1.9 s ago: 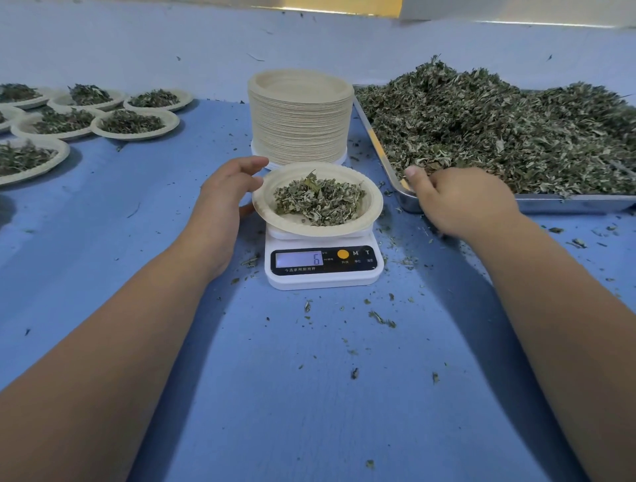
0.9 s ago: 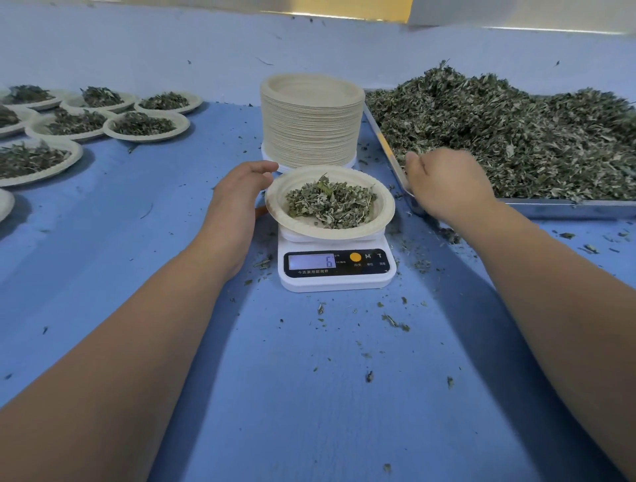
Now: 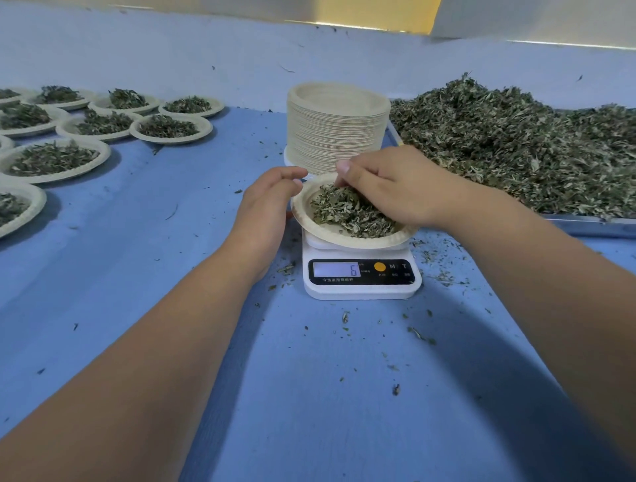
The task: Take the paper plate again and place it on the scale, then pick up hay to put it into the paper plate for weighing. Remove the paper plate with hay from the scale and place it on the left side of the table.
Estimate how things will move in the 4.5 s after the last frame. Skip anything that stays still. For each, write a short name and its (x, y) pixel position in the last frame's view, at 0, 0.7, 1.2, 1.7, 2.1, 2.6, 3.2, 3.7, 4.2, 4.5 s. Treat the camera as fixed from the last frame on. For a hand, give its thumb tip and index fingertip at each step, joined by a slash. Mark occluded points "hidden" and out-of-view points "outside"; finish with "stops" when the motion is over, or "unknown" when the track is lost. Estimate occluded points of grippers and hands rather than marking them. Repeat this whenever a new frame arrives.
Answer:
beige paper plate: (353, 213) (353, 213) (353, 213) (353, 213) (354, 210) (267, 190) (126, 173) (110, 160) (148, 157) (148, 157)
left hand: (296, 186)/(313, 172) (293, 186)/(309, 173) (294, 186)/(310, 174) (293, 188)/(310, 177) (296, 181)/(314, 178) (206, 176)/(216, 156) (84, 191)/(97, 189) (121, 178)/(106, 169) (197, 156)/(210, 142) (319, 143)/(317, 125)
right hand: (341, 161)/(340, 187) (440, 191)/(426, 194) (434, 188)/(431, 201) (448, 189)/(448, 201) (421, 193)/(417, 201) (290, 228)/(305, 204) (142, 198)/(170, 191) (151, 177)/(164, 172) (206, 152)/(205, 128) (344, 159)/(348, 129)

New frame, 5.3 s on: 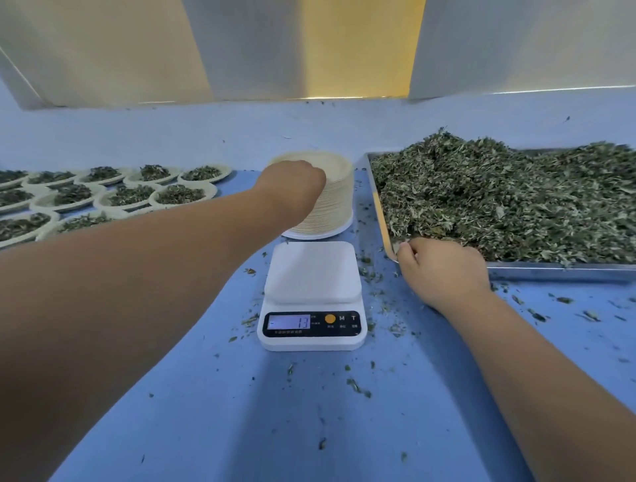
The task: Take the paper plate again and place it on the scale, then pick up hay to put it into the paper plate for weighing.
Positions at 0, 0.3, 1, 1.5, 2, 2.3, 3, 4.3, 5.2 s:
beige paper plate: (318, 165) (318, 166) (332, 187) (312, 260) stops
left hand: (291, 190)/(304, 185) (294, 185)/(304, 185) (271, 204)/(290, 194) (255, 260)/(260, 242) (242, 278)/(262, 251) (232, 262)/(251, 253) (243, 243)/(258, 236) (248, 245)/(262, 237) (244, 245)/(258, 239)
right hand: (409, 239)/(420, 269) (409, 238)/(416, 263) (399, 241)/(407, 207) (369, 258)/(354, 239) (394, 256)/(372, 230) (392, 251)/(383, 228) (390, 251)/(380, 234) (351, 315)/(355, 225) (370, 204)/(390, 248)

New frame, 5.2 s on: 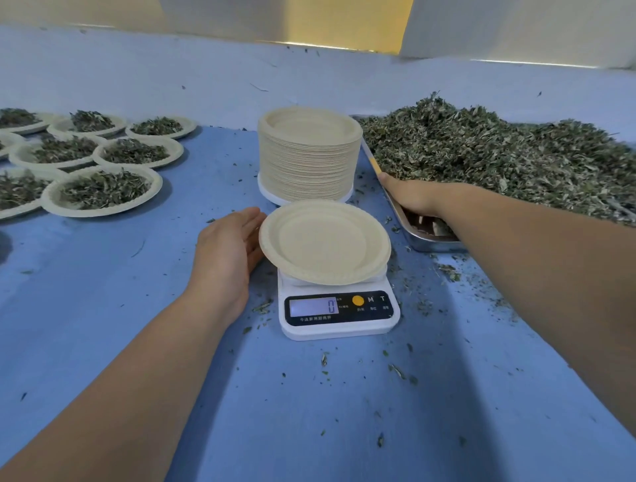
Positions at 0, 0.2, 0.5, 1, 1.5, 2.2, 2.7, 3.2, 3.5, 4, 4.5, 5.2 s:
handful of hay: hidden hidden (437, 217) (426, 218) (415, 219) (324, 265) (339, 264) stops
small pinch of hay: hidden hidden hidden hidden hidden hidden hidden hidden hidden (356, 222) (358, 203) (466, 199)
left hand: (244, 217)/(258, 210) (242, 217)/(256, 209) (245, 218)/(257, 209) (245, 217)/(256, 209) (250, 220)/(262, 215) (260, 231)/(276, 233) (255, 232)/(281, 220) (258, 230)/(284, 223) (269, 222)/(277, 215) (271, 220)/(283, 205) (269, 216)/(295, 211) (270, 220)/(289, 212)
right hand: (376, 172)/(396, 221) (379, 182)/(410, 221) (408, 168)/(418, 194) (389, 201)/(413, 226) (414, 183)/(430, 211) (284, 211)/(310, 220) (419, 192)/(432, 220) (420, 205)/(432, 231) (364, 205)/(354, 222) (335, 222)/(325, 192) (350, 195)/(343, 187) (461, 195)/(456, 185)

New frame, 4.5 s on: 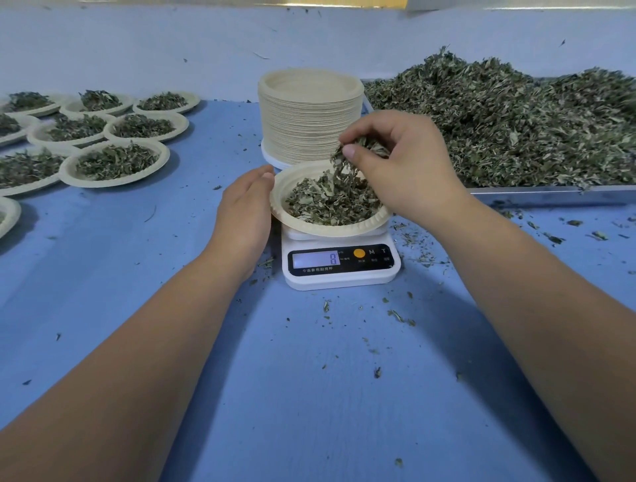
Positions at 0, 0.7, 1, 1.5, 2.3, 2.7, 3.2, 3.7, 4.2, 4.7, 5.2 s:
small pinch of hay: (356, 155) (472, 152) hidden hidden hidden hidden hidden hidden hidden hidden hidden
tuft of hay: hidden hidden hidden (323, 190) (325, 151) (338, 138) (335, 150) (318, 170) (361, 138) (444, 158) hidden
left hand: (270, 174)/(294, 167) (271, 178)/(289, 170) (271, 179)/(285, 169) (272, 180)/(282, 171) (271, 178)/(281, 162) (272, 179)/(286, 156) (276, 176)/(286, 155) (324, 183)/(315, 146) (315, 177)/(318, 155) (308, 191)/(317, 205) (290, 180)/(314, 181)
right hand: (348, 148)/(340, 139) (466, 148)/(462, 138) (411, 149)/(402, 142) (302, 197)/(296, 170) (333, 147)/(327, 134) (349, 133)/(344, 116) (353, 144)/(344, 136) (330, 170)/(323, 156) (360, 144)/(354, 130) (443, 160)/(435, 140) (350, 173)/(345, 180)

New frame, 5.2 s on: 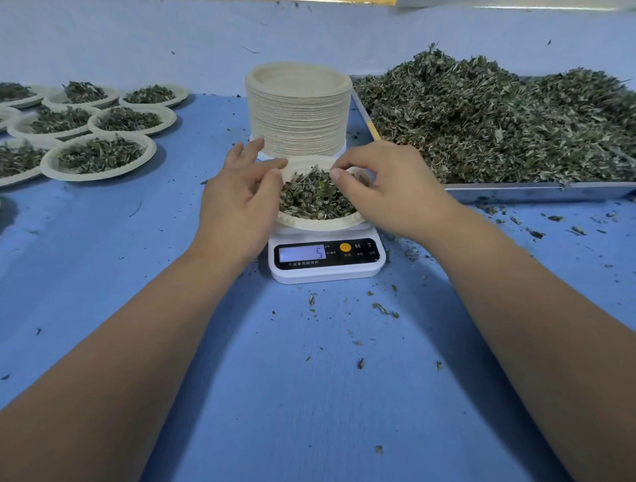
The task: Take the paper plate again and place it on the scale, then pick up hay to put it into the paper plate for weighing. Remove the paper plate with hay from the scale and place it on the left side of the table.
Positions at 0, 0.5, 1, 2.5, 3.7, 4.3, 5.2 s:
left hand: (276, 174)/(300, 175) (269, 170)/(296, 170) (270, 178)/(275, 154) (249, 173)/(265, 157) (266, 171)/(286, 158) (266, 170)/(277, 156) (265, 168)/(266, 156)
right hand: (336, 168)/(332, 174) (351, 155)/(356, 178) (332, 168)/(330, 178) (400, 146)/(420, 181) (294, 136)/(304, 170) (378, 147)/(409, 184) (366, 171)/(373, 181)

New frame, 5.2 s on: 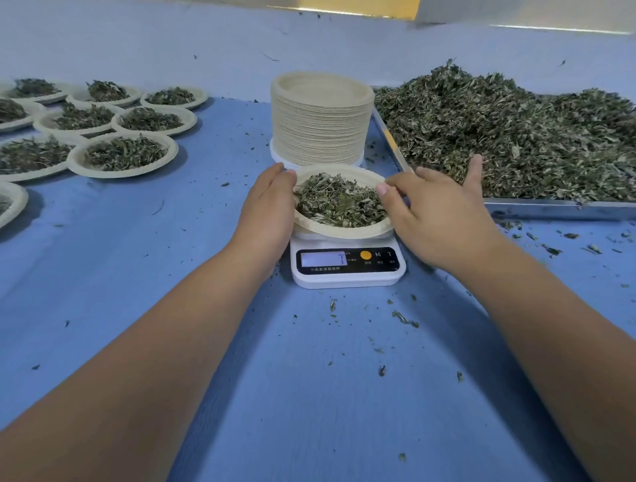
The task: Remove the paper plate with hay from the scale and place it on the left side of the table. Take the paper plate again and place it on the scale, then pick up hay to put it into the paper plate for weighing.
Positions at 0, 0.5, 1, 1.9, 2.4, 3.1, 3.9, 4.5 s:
beige paper plate: (340, 201) (168, 223) (51, 241) (82, 205) stops
beige paper plate: (322, 90) (322, 90) (322, 90) (322, 90) (322, 90) (326, 90) (333, 86) (340, 178)
handful of hay: (338, 200) (168, 221) (63, 237) (77, 216) stops
left hand: (291, 174)/(290, 162) (87, 189)/(111, 183) outside (315, 137)/(317, 106) (325, 108)/(334, 114) (329, 102)/(341, 97) (316, 88)/(330, 79) (281, 182)/(302, 168)
right hand: (389, 182)/(393, 191) (196, 268)/(222, 232) (69, 267)/(120, 240) (388, 162)/(395, 170) (439, 177)/(449, 213) stops

